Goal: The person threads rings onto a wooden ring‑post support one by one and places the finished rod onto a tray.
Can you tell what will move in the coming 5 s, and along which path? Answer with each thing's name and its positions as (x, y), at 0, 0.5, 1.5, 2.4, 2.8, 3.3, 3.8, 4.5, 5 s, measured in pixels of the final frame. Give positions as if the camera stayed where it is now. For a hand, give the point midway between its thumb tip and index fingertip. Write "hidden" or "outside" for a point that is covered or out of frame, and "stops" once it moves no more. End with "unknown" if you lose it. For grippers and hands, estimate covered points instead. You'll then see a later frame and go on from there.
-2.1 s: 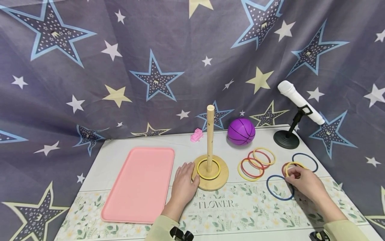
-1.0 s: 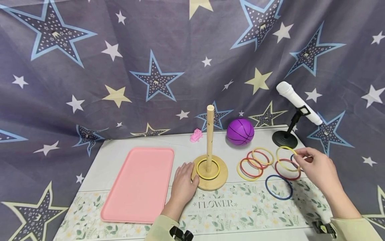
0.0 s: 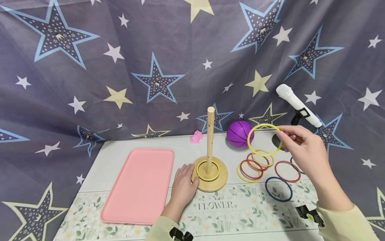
yellow plastic ring: (265, 140) (248, 130) (215, 120) (211, 126) (210, 131) (210, 141) (211, 148) (210, 158) (209, 163)
right hand: (272, 131) (256, 121) (224, 113) (218, 120) (217, 127) (217, 136) (217, 144) (215, 152) (214, 158)

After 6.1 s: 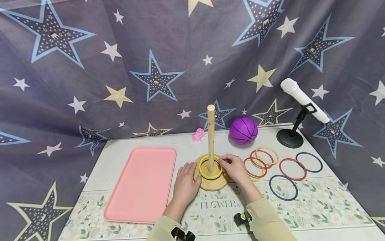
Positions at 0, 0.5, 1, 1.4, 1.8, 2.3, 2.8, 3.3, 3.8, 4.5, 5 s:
right hand: (214, 160) (214, 161) (214, 162) (214, 162) (218, 159) (231, 155) (246, 155) (260, 156) (273, 162) (280, 171) (282, 175)

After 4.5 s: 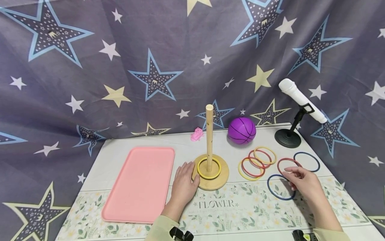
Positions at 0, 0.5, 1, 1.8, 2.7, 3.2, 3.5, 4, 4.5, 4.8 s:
blue plastic ring: (282, 187) (282, 187) (281, 187) (281, 188) (281, 192) (280, 190) (279, 187) (274, 174) (262, 158) (259, 151)
right hand: (278, 170) (280, 175) (278, 176) (278, 177) (278, 180) (278, 179) (277, 176) (275, 165) (267, 147) (263, 141)

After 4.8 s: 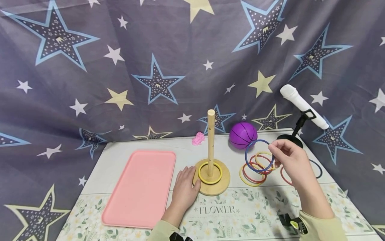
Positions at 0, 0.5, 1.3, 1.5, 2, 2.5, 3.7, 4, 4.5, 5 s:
blue plastic ring: (260, 155) (246, 146) (223, 131) (220, 128) (213, 123) (210, 125) (211, 140) (212, 145) (212, 154) (211, 162)
right hand: (264, 146) (252, 137) (233, 123) (229, 121) (224, 118) (220, 120) (219, 135) (219, 140) (218, 149) (217, 156)

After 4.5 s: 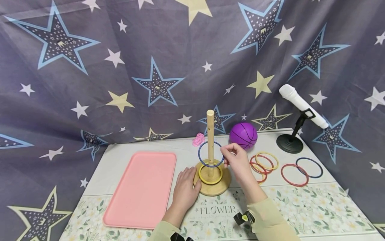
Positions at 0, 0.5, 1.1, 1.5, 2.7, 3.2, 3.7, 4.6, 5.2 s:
blue plastic ring: (212, 154) (211, 162) (211, 168) (211, 170) stops
right hand: (218, 149) (217, 156) (216, 162) (216, 164) (215, 165) (216, 164) (227, 161) (259, 158) (278, 161)

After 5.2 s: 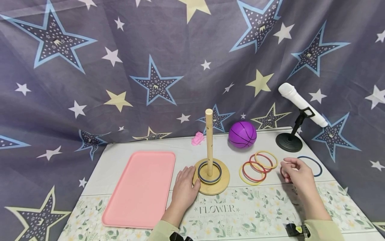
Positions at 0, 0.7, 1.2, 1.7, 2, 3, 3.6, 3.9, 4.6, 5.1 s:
red plastic ring: (294, 173) (294, 173) (294, 173) (294, 173) (295, 174) (292, 176) (294, 178) (293, 178) (288, 175) (284, 165)
right hand: (278, 160) (288, 162) (298, 164) (304, 167) (303, 168) (297, 172) (297, 173) (295, 171) (288, 166) (285, 158)

